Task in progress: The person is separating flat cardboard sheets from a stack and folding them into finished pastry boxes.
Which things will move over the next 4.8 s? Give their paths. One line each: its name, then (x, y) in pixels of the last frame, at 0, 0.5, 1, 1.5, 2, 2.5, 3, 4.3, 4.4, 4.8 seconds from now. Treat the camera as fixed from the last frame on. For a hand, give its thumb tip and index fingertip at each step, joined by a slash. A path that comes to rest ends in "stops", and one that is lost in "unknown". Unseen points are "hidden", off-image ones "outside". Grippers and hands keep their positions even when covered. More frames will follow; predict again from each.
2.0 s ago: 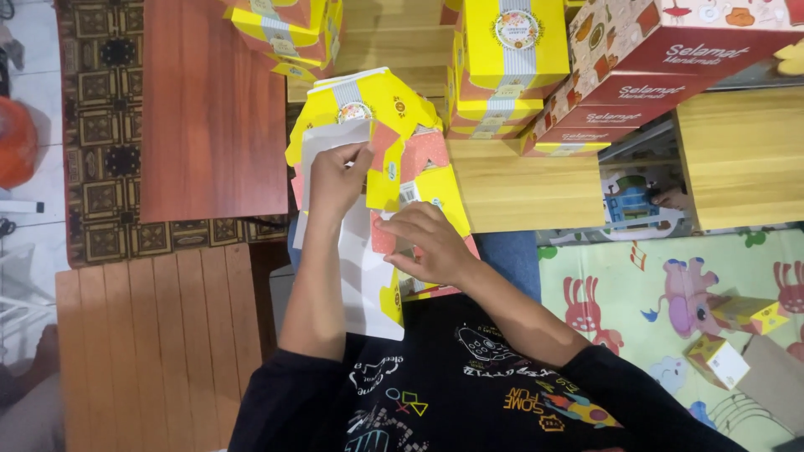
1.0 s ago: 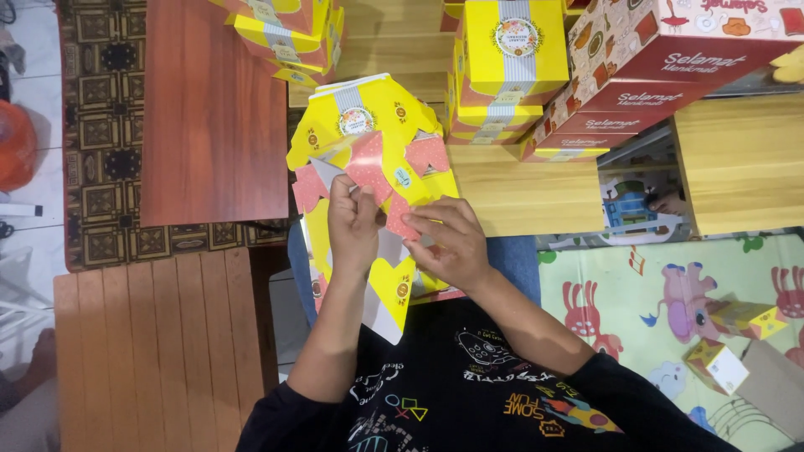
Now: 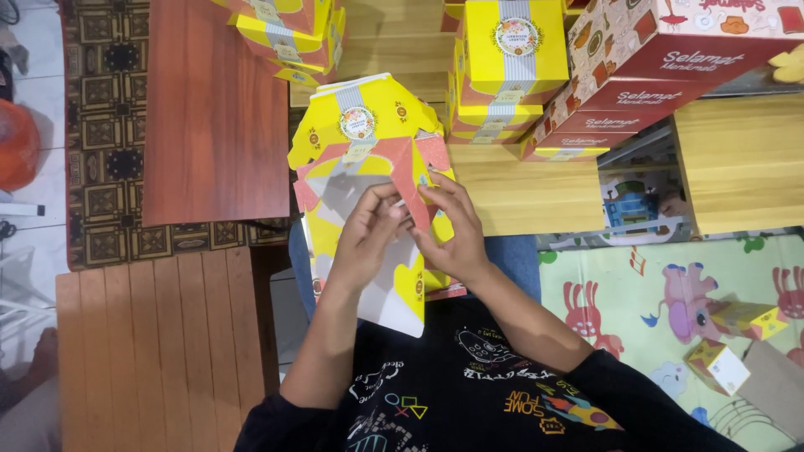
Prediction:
yellow and pink pastry box: (374, 226) (399, 222) (399, 236) (409, 235) (393, 198) (398, 199) (399, 199) (397, 199) (397, 199) (399, 186)
left hand: (396, 210)/(402, 189) (309, 212)/(308, 158) (334, 244)/(339, 183) (362, 233)/(360, 217) (351, 209)/(344, 219) (374, 219)/(364, 225) (374, 219)/(365, 226) (373, 235)/(381, 225) (373, 236)/(382, 224) (386, 240)/(391, 231)
right hand: (413, 228)/(420, 186) (438, 198)/(429, 180) (442, 196)/(435, 176) (442, 191)/(439, 168) (485, 179)/(492, 162) (407, 222)/(408, 194) (410, 213)/(428, 199) (409, 220)/(406, 213) (409, 222)/(403, 218) (408, 229)/(405, 226)

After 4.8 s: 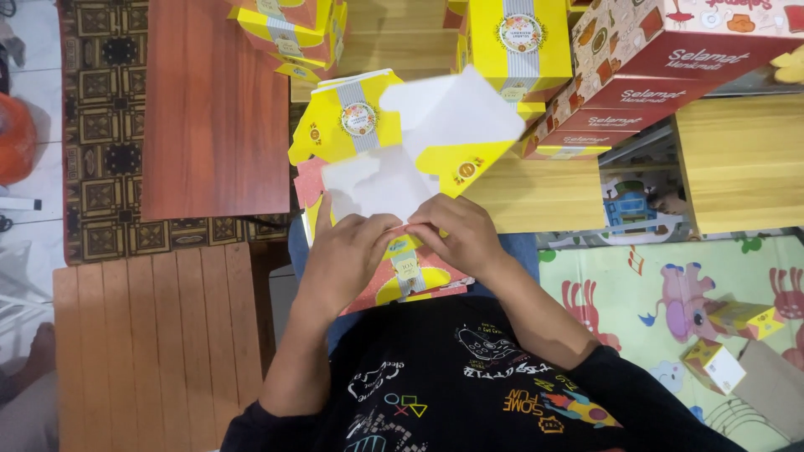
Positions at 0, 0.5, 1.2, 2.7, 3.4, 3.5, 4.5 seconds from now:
yellow and pink pastry box: (402, 182) (408, 198) (409, 240) (395, 218) stops
left hand: (389, 237)/(393, 227) (358, 223)/(367, 221) (355, 228)/(363, 234) (356, 234)/(339, 203) (356, 228)/(343, 196) stops
right hand: (411, 226)/(408, 222) (425, 264)/(408, 269) (452, 248)/(448, 205) (433, 242)/(440, 184) (434, 248)/(435, 191) (435, 247)/(434, 192) (437, 224)/(433, 192)

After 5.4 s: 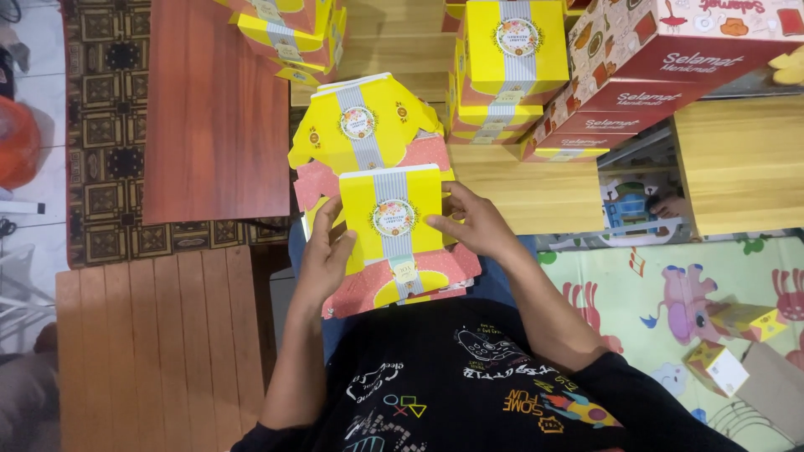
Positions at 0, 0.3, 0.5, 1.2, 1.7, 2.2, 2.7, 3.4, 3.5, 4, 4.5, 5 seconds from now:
left hand: (349, 232)/(343, 199) (349, 231)/(344, 199) (349, 233)/(345, 202) (353, 213)/(345, 184) (354, 194)/(343, 175) (358, 223)/(349, 187) (362, 228)/(343, 175) (365, 200)/(357, 169) (365, 201)/(356, 169) (370, 202)/(355, 170) (379, 205)/(356, 168) (379, 205)/(357, 171)
right hand: (434, 223)/(435, 192) (433, 222)/(434, 192) (431, 222)/(434, 184) (436, 205)/(435, 177) (431, 199)/(431, 170) (434, 210)/(440, 177) (427, 215)/(436, 180) (452, 186)/(426, 182) (450, 187)/(426, 181) (447, 191)/(429, 183) (450, 189)/(430, 172) (445, 191)/(433, 171)

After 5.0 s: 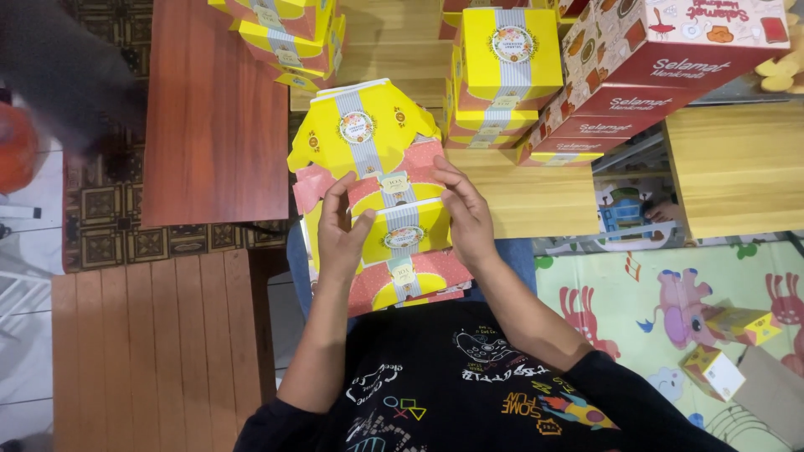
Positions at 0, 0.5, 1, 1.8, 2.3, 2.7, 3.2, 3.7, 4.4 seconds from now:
yellow and pink pastry box: (398, 216) (399, 215) (399, 215) (399, 220) (379, 224) (403, 191) (303, 91) (266, 9) hidden
left hand: (378, 208)/(356, 174) (375, 211)/(363, 181) (377, 218)/(370, 199) (381, 228)/(369, 210) (332, 216)/(332, 208) (381, 223)/(352, 191) (267, 137)/(260, 128) outside outside
right hand: (444, 194)/(431, 174) (445, 189)/(433, 177) (447, 189)/(428, 184) (419, 225)/(421, 188) (414, 237)/(424, 182) (440, 203)/(453, 174) (418, 216)/(430, 179) (423, 213)/(430, 184) (421, 214)/(424, 189)

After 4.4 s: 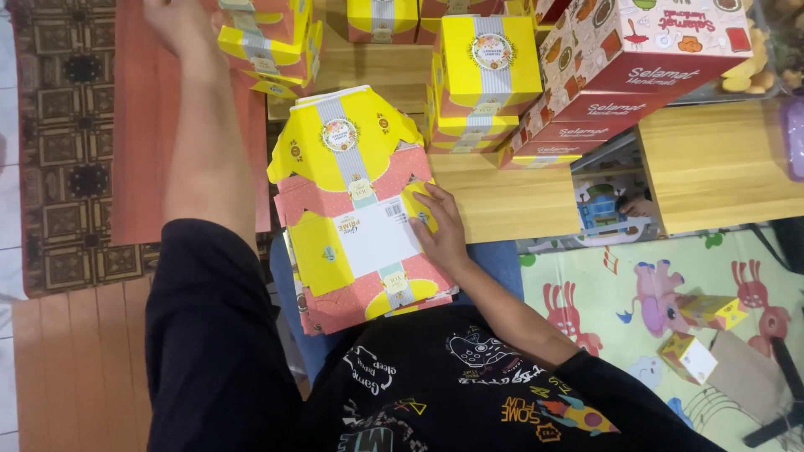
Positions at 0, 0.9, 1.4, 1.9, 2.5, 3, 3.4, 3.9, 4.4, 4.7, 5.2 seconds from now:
flat yellow and pink cardboard sheet: (364, 203) (364, 203) (364, 203) (364, 203) (364, 203) (364, 203) (364, 203) (368, 202) (367, 200) (355, 198) (330, 212)
stack of yellow pastry boxes: (270, 53) (292, 14) outside (304, 4) (307, 22) stops
left hand: outside (273, 54)/(279, 48) (297, 33)/(286, 1) (317, 71)/(334, 34) (349, 149)/(342, 119) (350, 255)/(320, 221) (354, 259)/(309, 221) (354, 256)/(312, 221) (360, 257)/(329, 226) (369, 265)/(347, 228) (307, 259)/(269, 226)
right hand: (412, 221)/(415, 196) (414, 217)/(414, 194) (414, 217)/(415, 194) (414, 218)/(412, 196) (414, 212)/(411, 193) (424, 227)/(439, 191) (428, 233)/(444, 201) (440, 223)/(447, 219) (453, 210)/(452, 217) (446, 206)/(436, 212) (410, 236)/(398, 234)

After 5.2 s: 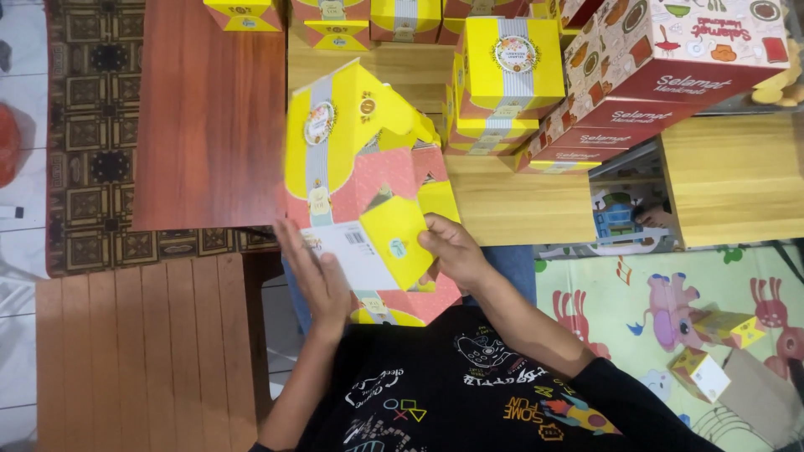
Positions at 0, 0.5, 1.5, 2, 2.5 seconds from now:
flat yellow and pink cardboard sheet: (345, 207) (349, 205) (361, 200) (363, 198) (364, 192)
left hand: (323, 251)/(288, 218) (384, 265)/(351, 224) (307, 231)/(321, 238) (250, 255)/(271, 229) (309, 254)/(285, 220)
right hand: (424, 234)/(412, 231) (446, 273)/(426, 272) (393, 254)/(387, 243) (391, 263)/(383, 248) (401, 259)/(382, 254)

